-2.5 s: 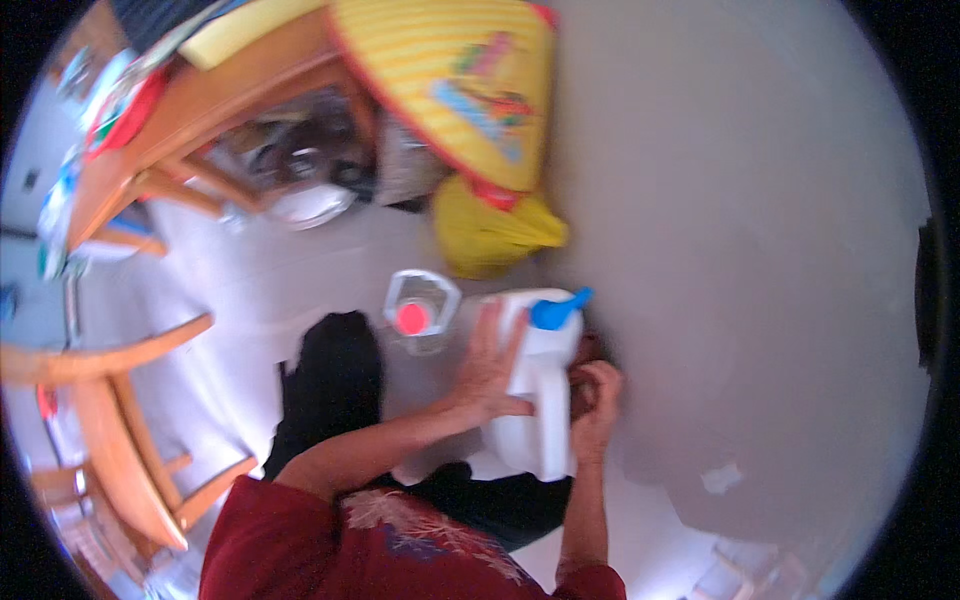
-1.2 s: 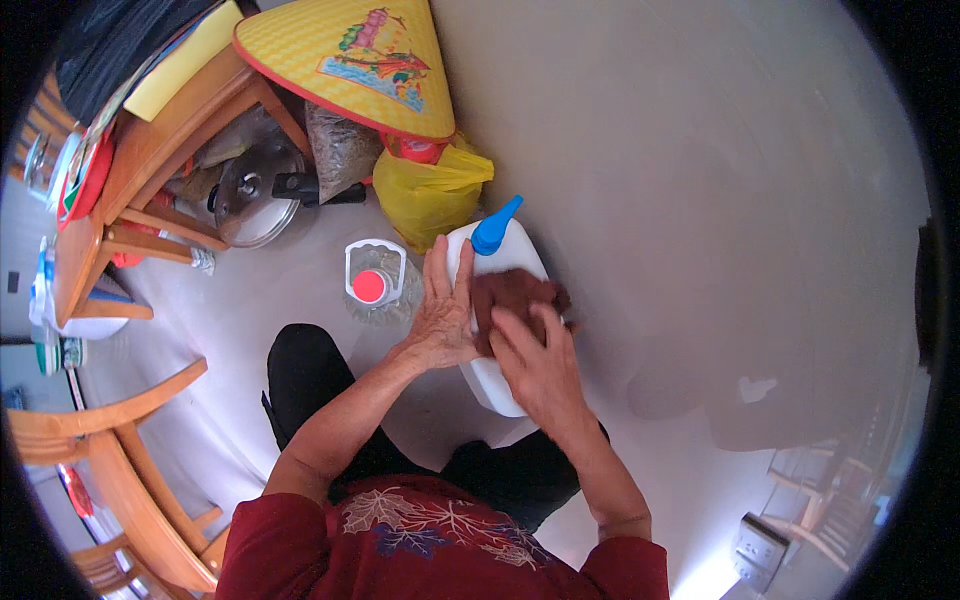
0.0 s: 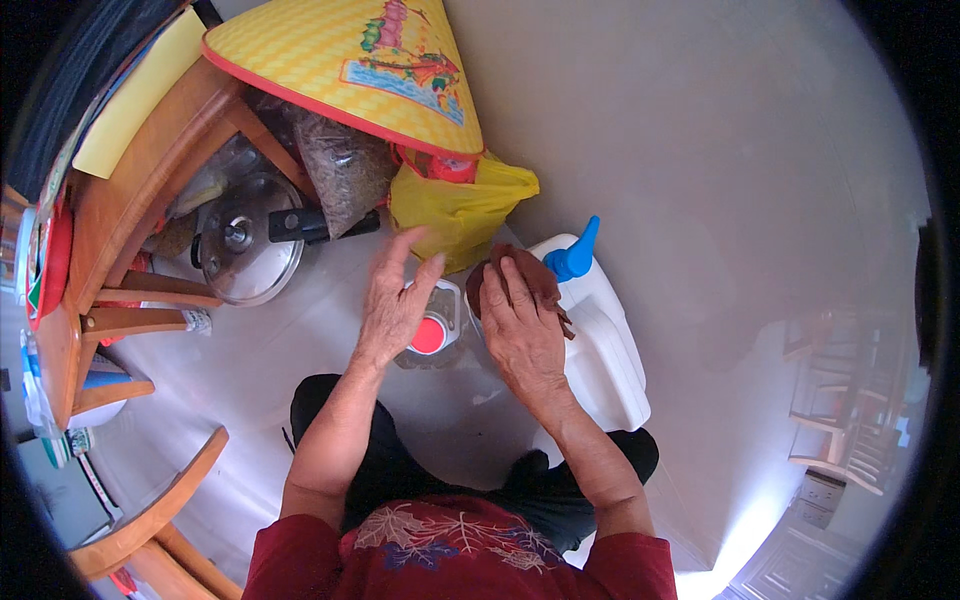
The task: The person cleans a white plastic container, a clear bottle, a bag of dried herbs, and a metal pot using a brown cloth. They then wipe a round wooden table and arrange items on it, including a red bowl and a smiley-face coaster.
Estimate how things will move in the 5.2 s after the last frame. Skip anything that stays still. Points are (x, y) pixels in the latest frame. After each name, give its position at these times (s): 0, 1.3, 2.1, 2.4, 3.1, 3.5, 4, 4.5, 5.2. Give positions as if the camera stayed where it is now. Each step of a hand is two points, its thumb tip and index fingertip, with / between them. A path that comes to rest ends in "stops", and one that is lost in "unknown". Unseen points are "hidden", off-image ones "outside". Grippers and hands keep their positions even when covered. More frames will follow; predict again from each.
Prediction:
white plastic jug with blue pump: (593, 333) (593, 333) (606, 348) (612, 368) (594, 390) (595, 397) (583, 391) (603, 400) (593, 394)
brown cloth: (518, 279) (511, 358) (629, 348) (591, 370) (578, 289) (536, 357) (551, 292) (538, 374) (587, 276)
clear bottle with red cap: (432, 325) (333, 287) stops
left hand: (447, 267)/(432, 238) (298, 265)/(297, 261) (586, 361)/(593, 361) (559, 362)/(569, 353) (530, 401)/(528, 374) (538, 402)/(530, 377) (523, 405)/(518, 382) (542, 410)/(535, 386) (542, 424)/(533, 398)
right hand: (496, 322)/(491, 283) (506, 410)/(507, 391) (597, 396)/(622, 361) (552, 412)/(583, 395) (575, 306)/(574, 286) (530, 363)/(520, 359) (557, 297)/(534, 293) (539, 378)/(516, 372) (574, 301)/(583, 269)

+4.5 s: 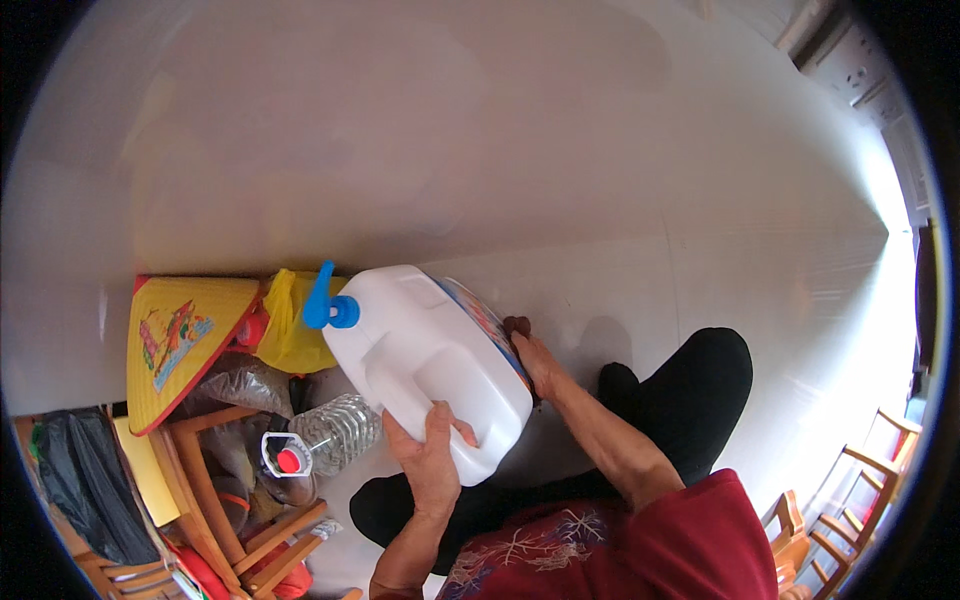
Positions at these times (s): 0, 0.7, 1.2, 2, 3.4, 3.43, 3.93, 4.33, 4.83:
white plastic jug with blue pump: (430, 367) (433, 370) (433, 367) (430, 370) (454, 327) (453, 325) (465, 309) (460, 312) (451, 311)
brown cloth: (516, 328) (373, 274) (506, 433) (429, 321) (377, 328) (376, 331) (380, 307) (431, 336) (566, 358)
left hand: (442, 405)/(422, 393) (460, 413)/(436, 400) (389, 419)/(400, 402) (368, 430)/(382, 405) (349, 320)/(364, 303) (346, 320)/(361, 301) (377, 317)/(390, 301) (442, 341)/(459, 327) (513, 356)/(542, 345)
right hand: (514, 333)/(504, 346) (382, 303)/(372, 270) (532, 451)/(518, 438) (446, 319)/(430, 296) (494, 372)/(463, 316) (494, 366)/(463, 310) (510, 333)/(478, 280) (505, 334)/(477, 285) (494, 333)/(472, 291)

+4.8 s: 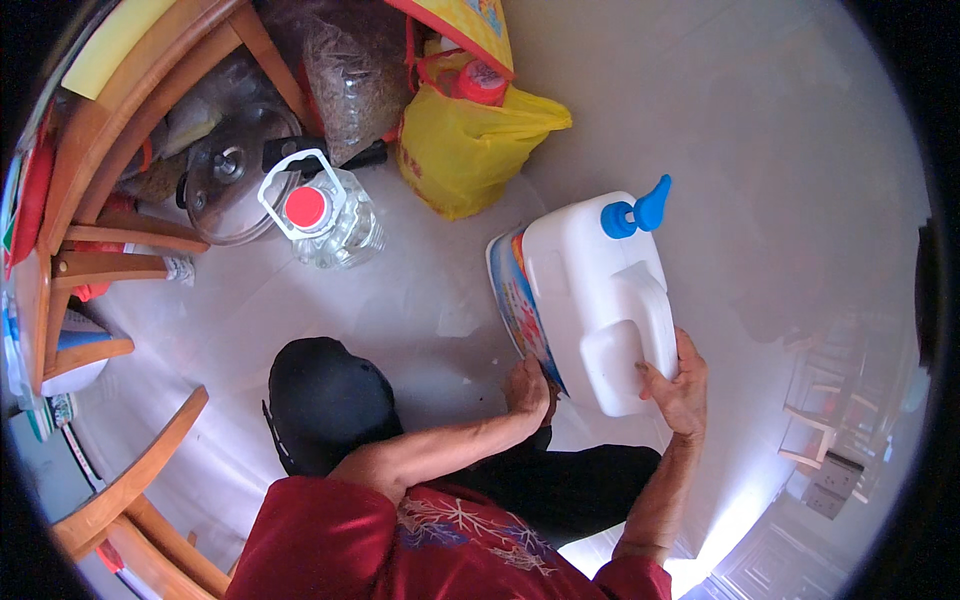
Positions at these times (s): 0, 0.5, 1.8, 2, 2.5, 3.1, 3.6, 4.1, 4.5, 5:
brown cloth: (549, 393) (549, 249) (534, 382) (501, 310) (539, 224) (455, 245) (356, 175) (361, 247) (346, 231) (400, 270)
clear bottle with red cap: (329, 217) (329, 217) (329, 217) (329, 217) (329, 217) (329, 217) (328, 219) (332, 238) (340, 290) (349, 258)
left hand: (526, 350)/(540, 364) (551, 256)/(537, 227) (514, 341)/(535, 347) (510, 308)/(510, 309) (530, 248)/(529, 214) (325, 250)/(300, 194) (351, 248)/(313, 192) (345, 273)/(323, 218) (347, 335)/(326, 286) (351, 301)/(335, 246)
right hand: (639, 365)/(651, 327) (639, 365)/(652, 328) (635, 370)/(647, 329) (632, 369)/(647, 331) (634, 367)/(652, 329) (465, 242)/(484, 203) (365, 177)/(362, 166) (372, 234)/(364, 217) (335, 219)/(329, 224) (397, 264)/(396, 257)

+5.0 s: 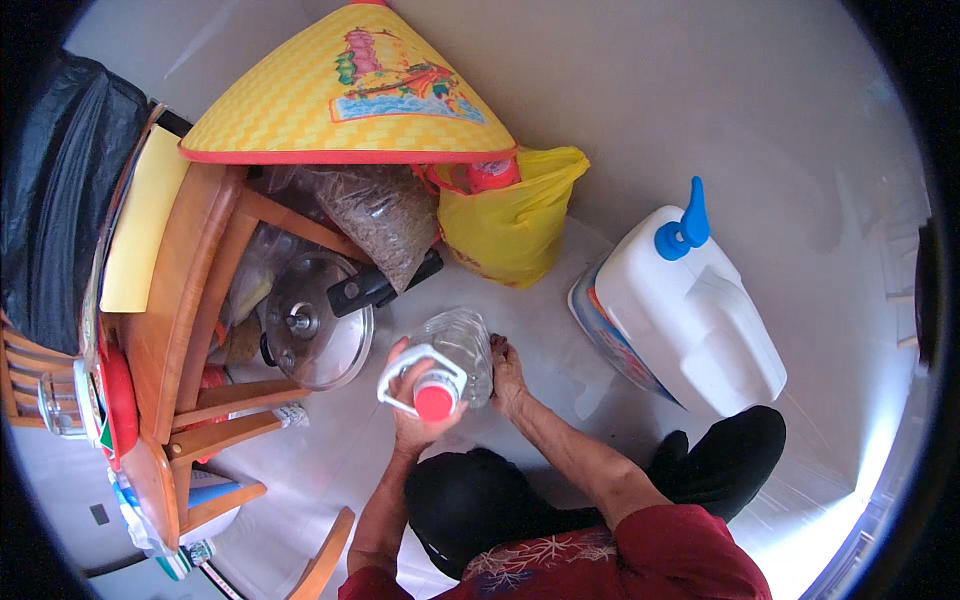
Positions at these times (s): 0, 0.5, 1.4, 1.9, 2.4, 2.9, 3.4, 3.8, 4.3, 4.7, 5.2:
brown cloth: (498, 348) (472, 337) (504, 354) (469, 366) (508, 361) (466, 324) (492, 388) (545, 382) (561, 369) (586, 417) (590, 429)
clear bottle with red cap: (447, 364) (435, 349) (459, 361) (456, 354) (472, 356) (457, 347) (476, 351) (486, 352) (481, 349) (495, 347) (529, 330)
left hand: (464, 401)/(430, 359) (457, 394)/(409, 334) (476, 390)/(420, 341) (451, 408)/(430, 324) (480, 387)/(447, 329) (472, 386)/(455, 330) (478, 368)/(440, 326) (491, 389)/(446, 327) (487, 393)/(440, 324) (492, 384)/(450, 323) (529, 374)/(499, 303)
right hand: (493, 344)/(489, 337) (467, 389)/(470, 341) (505, 341)/(504, 339) (476, 395)/(479, 364) (511, 345)/(506, 342) (481, 361)/(480, 327) (510, 361)/(487, 364) (548, 366)/(542, 368) (547, 374)/(541, 365) (587, 434)/(586, 428) (603, 435)/(603, 418)

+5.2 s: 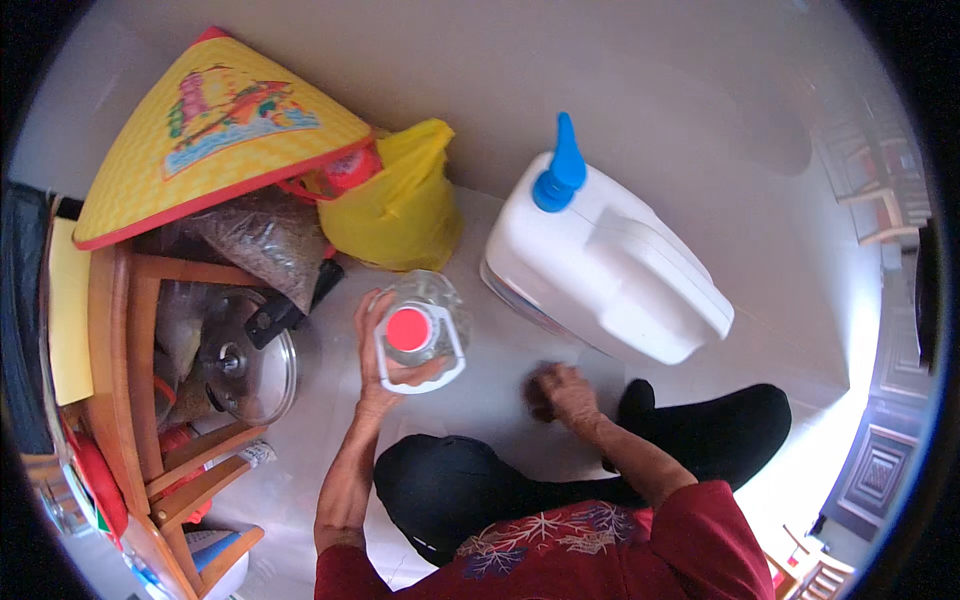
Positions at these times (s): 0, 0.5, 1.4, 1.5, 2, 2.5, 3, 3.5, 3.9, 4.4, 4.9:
brown cloth: (542, 393) (545, 388) (393, 399) (393, 394) (459, 400) (433, 400) (297, 404) (266, 313) (334, 455) (345, 413) (331, 410)
clear bottle with red cap: (420, 321) (442, 297) stops
clear zip bag of dried herbs: (270, 244) (270, 244) (270, 244) (270, 244) (265, 212) (233, 286) (273, 342) (263, 374) (236, 372) (226, 396) (227, 400)
left hand: (446, 361)/(394, 299) (462, 342)/(436, 265) (361, 355)/(377, 336) (349, 341)/(353, 329) (289, 214)/(243, 246) (271, 313)/(232, 323) (310, 391)/(284, 383) (308, 424)/(272, 407) (284, 442)/(255, 422) (270, 469)/(244, 434) (268, 470)/(246, 431)
right hand: (556, 396)/(552, 379) (542, 390)/(531, 367) (397, 384)/(379, 349) (406, 393)/(386, 367) (471, 408)/(457, 385) (435, 400)/(424, 364) (325, 408)/(285, 414) (291, 302)/(258, 277) (366, 454)/(326, 465) (374, 434)/(341, 404) (369, 412)/(346, 410)

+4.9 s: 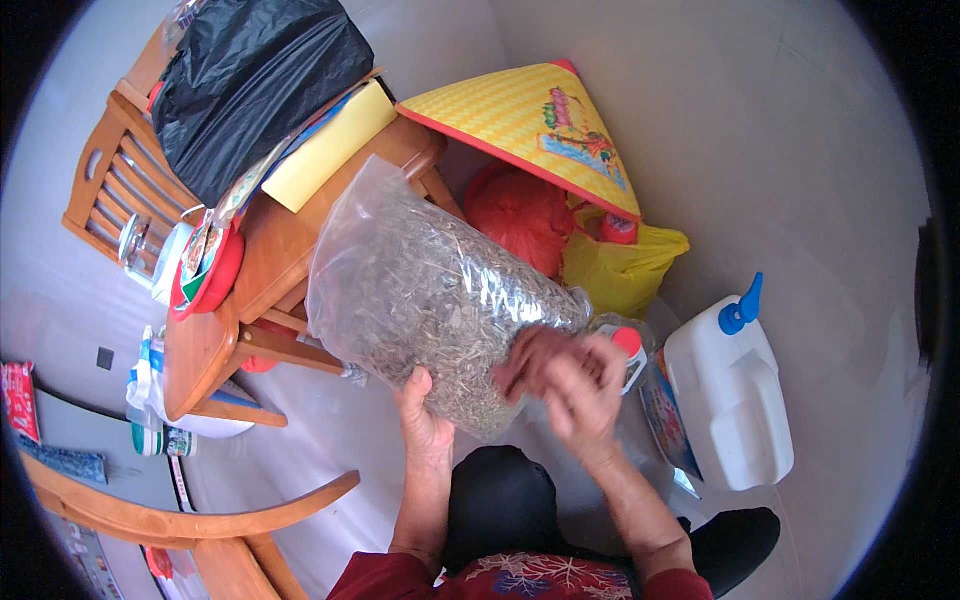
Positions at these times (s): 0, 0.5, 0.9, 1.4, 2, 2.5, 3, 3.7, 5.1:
brown cloth: (533, 360) (483, 391) (545, 314) (592, 332) (581, 351) (583, 316) (490, 354) (546, 349) (582, 371)
clear zip bag of dried herbs: (439, 304) (434, 295) (438, 297) (493, 341) (489, 357) (482, 344) (481, 302) (444, 357) (455, 356)
left hand: (425, 370)/(418, 337) (431, 368)/(411, 337) (461, 388)/(419, 344) (475, 424)/(449, 363) (404, 362)/(416, 346) (388, 339)/(425, 334) (362, 348)/(395, 330) (322, 308)/(337, 290) (385, 354)/(394, 327)
right hand: (551, 380)/(549, 365) (507, 416)/(489, 398) (561, 331)/(565, 297) (573, 330)/(568, 281) (575, 329)/(576, 303) (578, 305)/(585, 284) (439, 408)/(423, 378) (536, 343)/(525, 337) (573, 373)/(547, 342)

